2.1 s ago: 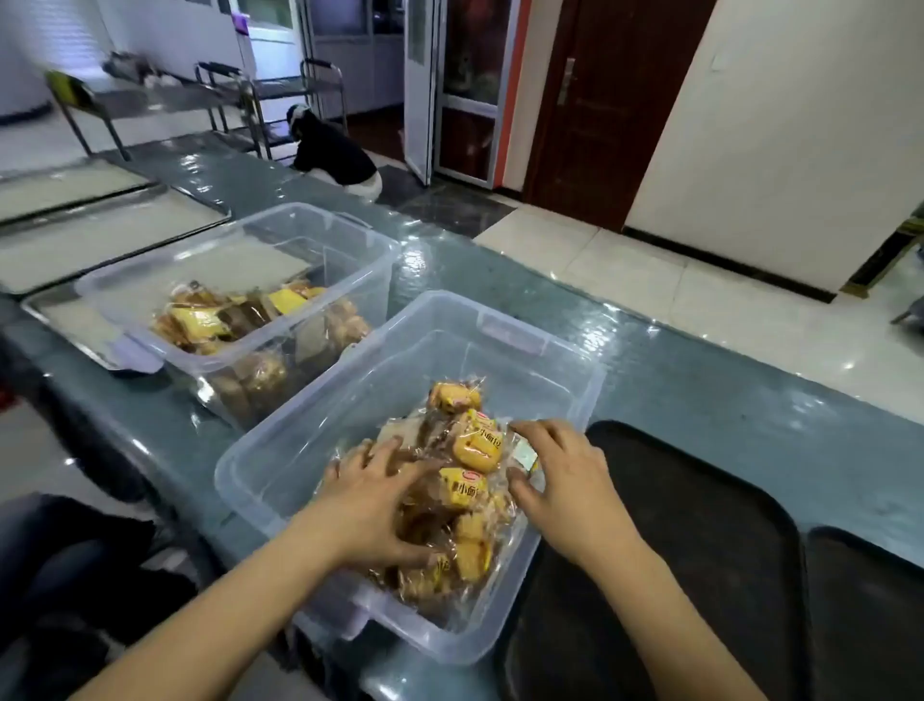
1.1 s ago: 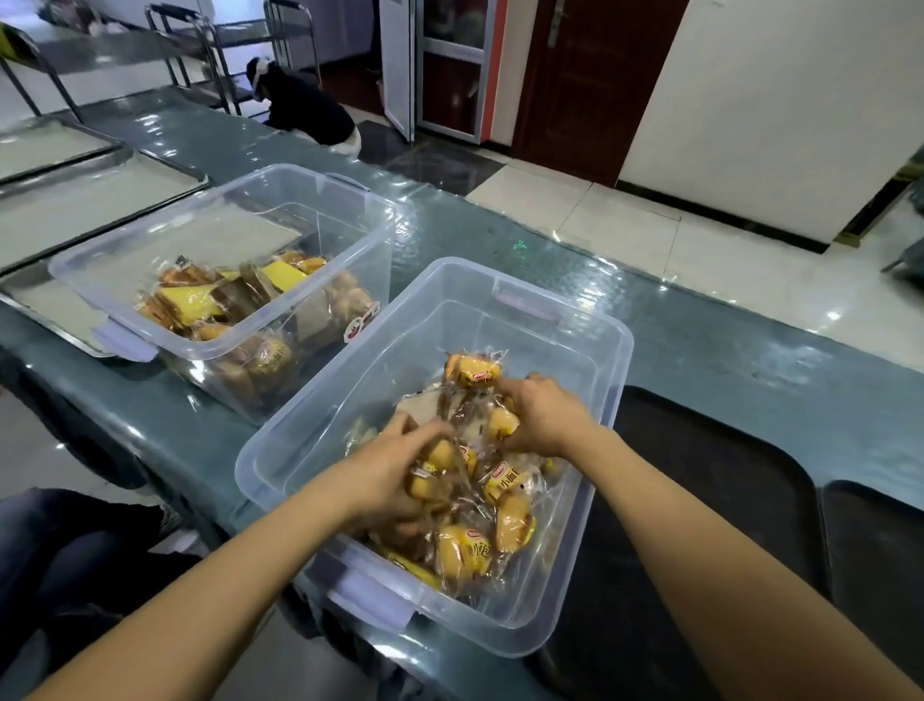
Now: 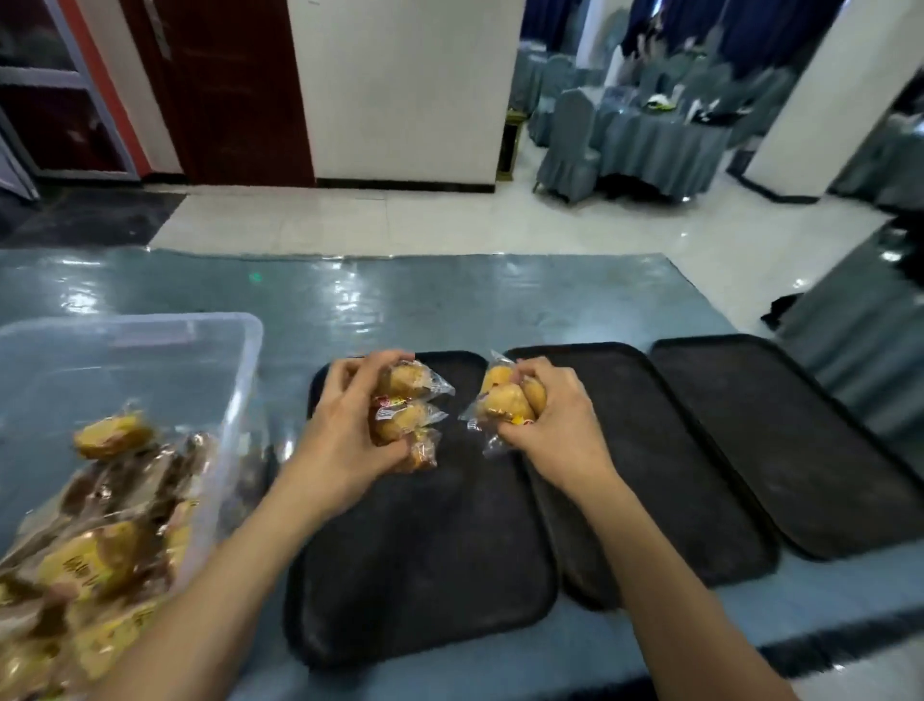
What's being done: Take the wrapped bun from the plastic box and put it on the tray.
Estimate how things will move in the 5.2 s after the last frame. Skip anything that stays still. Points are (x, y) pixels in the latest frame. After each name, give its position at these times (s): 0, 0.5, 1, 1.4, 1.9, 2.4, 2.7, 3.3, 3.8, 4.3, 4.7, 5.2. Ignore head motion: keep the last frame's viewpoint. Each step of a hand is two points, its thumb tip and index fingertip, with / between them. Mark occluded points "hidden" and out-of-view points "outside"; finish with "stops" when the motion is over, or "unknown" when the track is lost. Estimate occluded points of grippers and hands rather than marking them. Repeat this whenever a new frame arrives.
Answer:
bunch of wrapped buns: (406, 413) (607, 485) (723, 481) (829, 479) (812, 487) (813, 499) stops
bunch of wrapped buns: (507, 399) (702, 492) (821, 500) (891, 488) (864, 485) (888, 488) stops
bunch of wrapped buns: (41, 651) (41, 651) (41, 651) (41, 651) (41, 651) (41, 651) (41, 651) (41, 651) (41, 651) (41, 651) (41, 651) (69, 637)
left hand: (408, 448)/(415, 360) (613, 511)/(635, 440) (731, 505)/(751, 443) (834, 497)/(852, 448) (850, 502)/(821, 457) (830, 483)/(802, 452) (746, 469)/(724, 447) (509, 516)/(490, 499) (200, 578)/(191, 536) (102, 582)/(140, 503) (53, 645)/(100, 542) (109, 667)/(168, 596)
right hand: (496, 426)/(512, 380) (679, 511)/(703, 480) (803, 519)/(830, 490) (884, 507)/(897, 478) (854, 500)/(852, 459) (831, 463)/(824, 437) (752, 445)/(740, 417) (521, 473)/(503, 436) (296, 470)/(265, 434) (113, 448)/(91, 408) (132, 461)/(106, 420) (144, 442)/(133, 405)

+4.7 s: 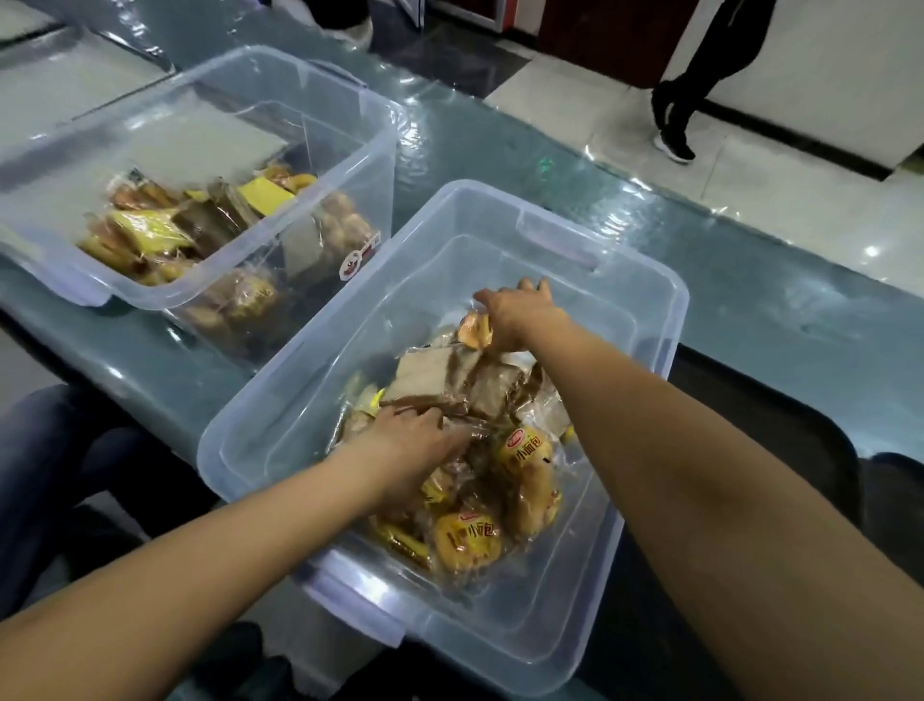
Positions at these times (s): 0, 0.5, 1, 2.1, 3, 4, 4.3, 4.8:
bunch of wrapped buns: (465, 538) (474, 548) (469, 553) (534, 366) outside outside outside outside
bunch of wrapped buns: (476, 330) (536, 353) (530, 483) (693, 338) outside outside outside outside
left hand: (417, 499)/(466, 430) (478, 586)/(510, 531) (466, 590)/(492, 527) (543, 447)/(549, 358) outside outside outside outside
right hand: (488, 354)/(478, 300) (543, 369)/(545, 323) (521, 519)/(510, 430) (654, 354)/(722, 286) outside outside outside outside

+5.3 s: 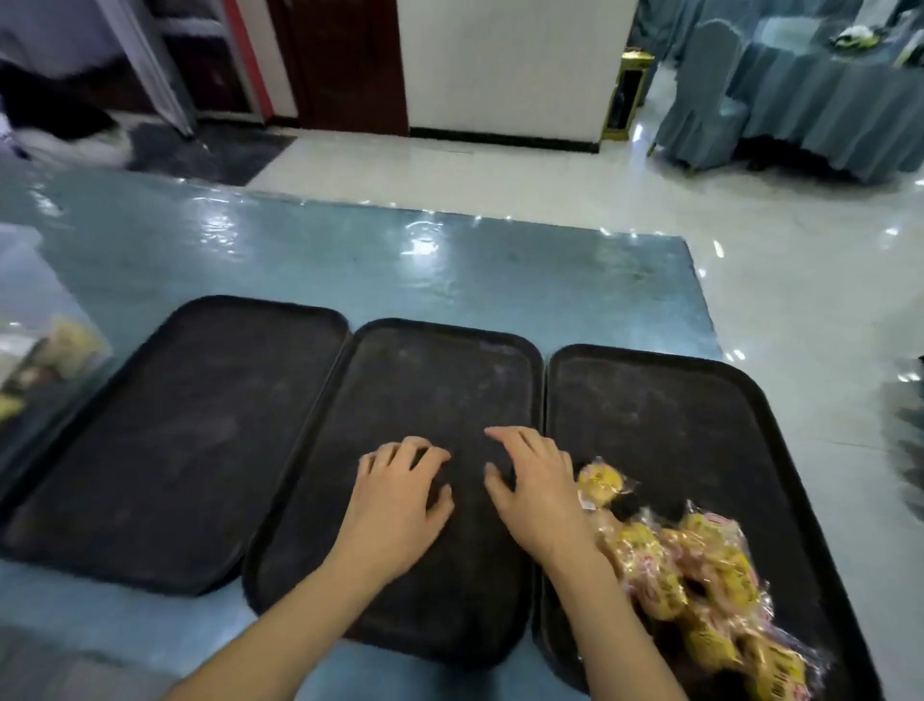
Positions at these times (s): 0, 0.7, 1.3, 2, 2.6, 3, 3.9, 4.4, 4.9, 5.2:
left hand: (446, 489)/(447, 457) outside outside outside outside outside outside outside outside outside
right hand: (489, 468)/(488, 431) outside outside outside outside outside outside outside outside outside

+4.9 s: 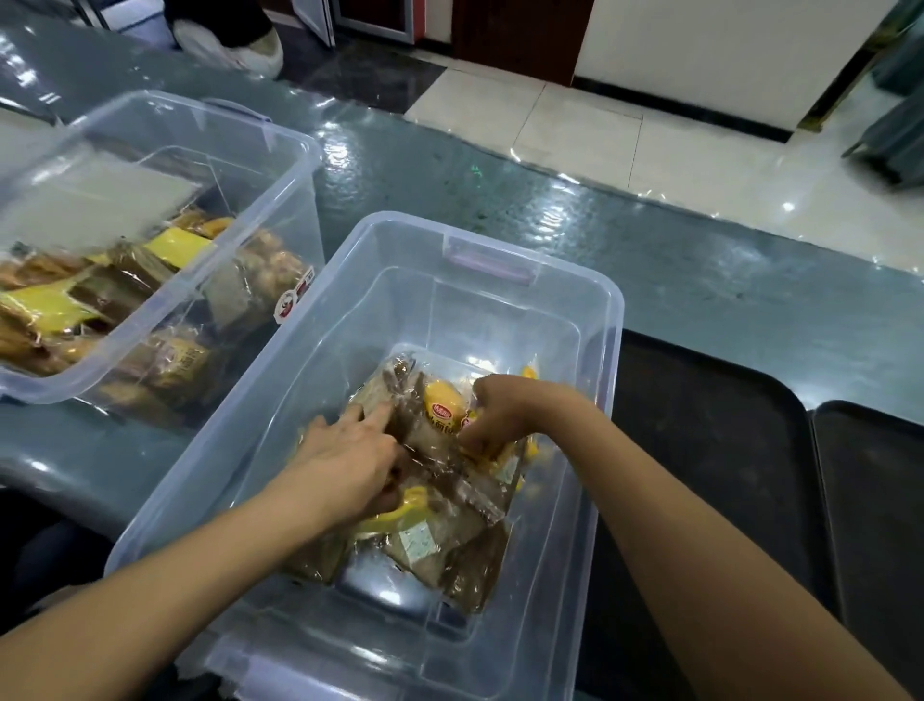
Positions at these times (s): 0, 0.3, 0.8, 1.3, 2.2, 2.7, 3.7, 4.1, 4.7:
bunch of wrapped buns: (382, 453) (382, 409) (524, 322) outside outside outside outside stops
bunch of wrapped buns: (455, 412) (501, 326) (753, 383) outside outside outside outside outside hidden
wrapped yellow sandwich: (393, 513) (407, 442) (583, 369) outside outside outside outside outside outside
left hand: (402, 489)/(396, 473) (409, 432)/(404, 415) (562, 356)/(556, 336) outside outside outside outside outside outside
right hand: (461, 437)/(484, 419) (497, 353)/(523, 328) (700, 379)/(755, 359) outside outside outside outside outside outside

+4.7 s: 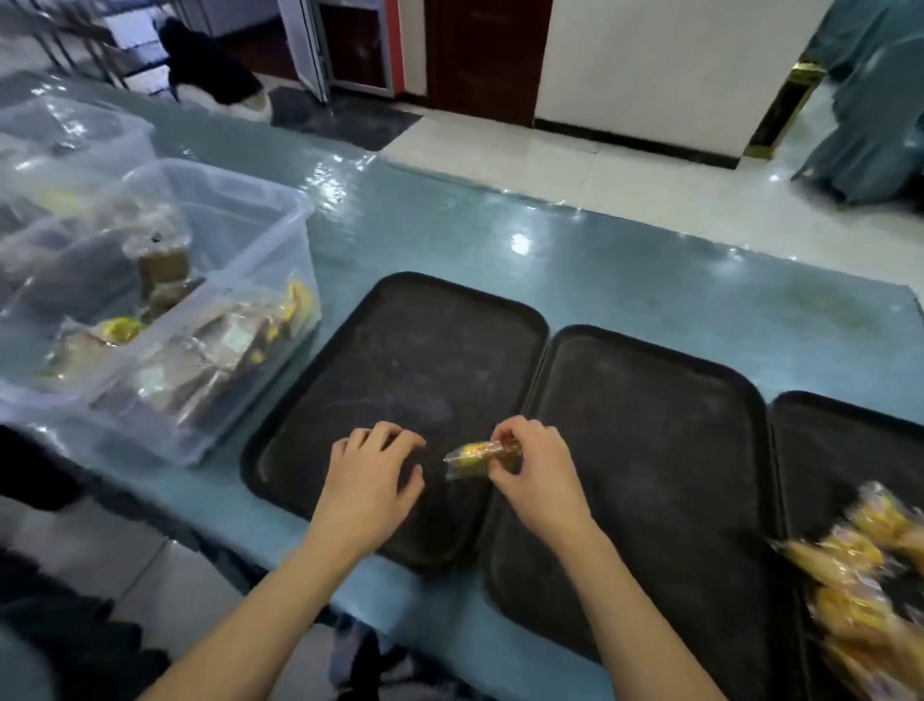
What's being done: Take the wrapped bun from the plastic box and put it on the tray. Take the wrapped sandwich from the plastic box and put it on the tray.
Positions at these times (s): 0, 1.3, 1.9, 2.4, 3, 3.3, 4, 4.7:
wrapped yellow sandwich: (479, 457) (400, 474) stops
bunch of wrapped brown sandwiches: (69, 357) (69, 357) (69, 357) (69, 357) (69, 357) (69, 357) (127, 334) (105, 315)
bunch of wrapped brown sandwiches: (166, 275) (166, 275) (166, 275) (166, 275) (170, 294) (172, 260) (196, 269) (197, 225)
left hand: (415, 471)/(418, 449) (75, 328)/(99, 312) (92, 349)/(122, 344) (88, 341)/(117, 339) (108, 350)/(137, 339) (118, 348)/(145, 332) (122, 340)/(132, 323) (109, 304)/(125, 295)
right hand: (492, 466)/(494, 445) (167, 259)/(169, 249) (162, 298)/(205, 287) (160, 244)/(134, 209) (182, 286)/(168, 273) (184, 266)/(190, 253) (192, 280)/(216, 281) (202, 235)/(233, 225)

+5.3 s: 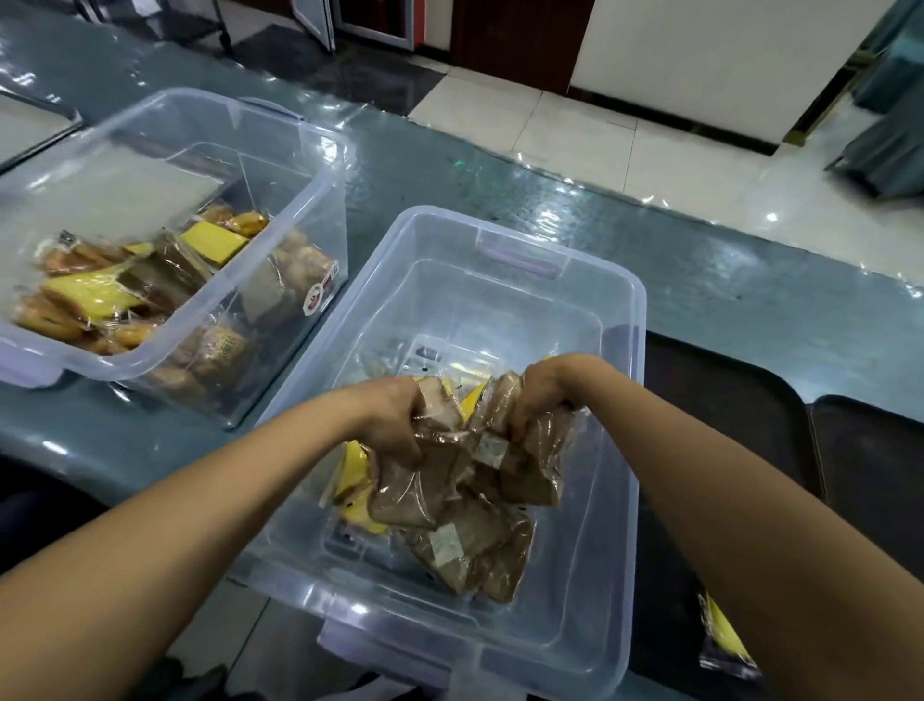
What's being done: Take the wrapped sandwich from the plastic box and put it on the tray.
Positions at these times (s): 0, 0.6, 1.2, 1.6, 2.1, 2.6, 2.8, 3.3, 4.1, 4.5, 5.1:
bunch of wrapped brown sandwiches: (419, 465) (502, 292) outside outside outside outside stops
bunch of wrapped brown sandwiches: (517, 438) (658, 262) outside outside outside outside outside hidden hidden hidden hidden
wrapped brown sandwich: hidden (427, 379) (427, 379) (427, 379) (427, 379) (427, 379) (427, 379) (427, 379) (436, 414) (447, 424) (431, 415)
wrapped brown sandwich: (469, 546) (469, 546) (469, 546) (469, 546) (469, 546) (469, 546) (469, 546) (469, 546) (492, 544) (509, 459) (647, 357)
left hand: (419, 463)/(410, 440) (496, 309)/(489, 269) outside outside outside outside/(914, 573) (879, 575)/(862, 527) (506, 469)/(510, 433) (444, 405)/(425, 388) (455, 400)/(439, 391) (458, 403)/(442, 392)
right hand: (518, 443)/(531, 431) (642, 279)/(655, 257) outside outside outside outside (890, 531)/(893, 483) (584, 431)/(577, 395) (507, 522)/(519, 499) (505, 439)/(521, 415) (667, 354)/(695, 333)

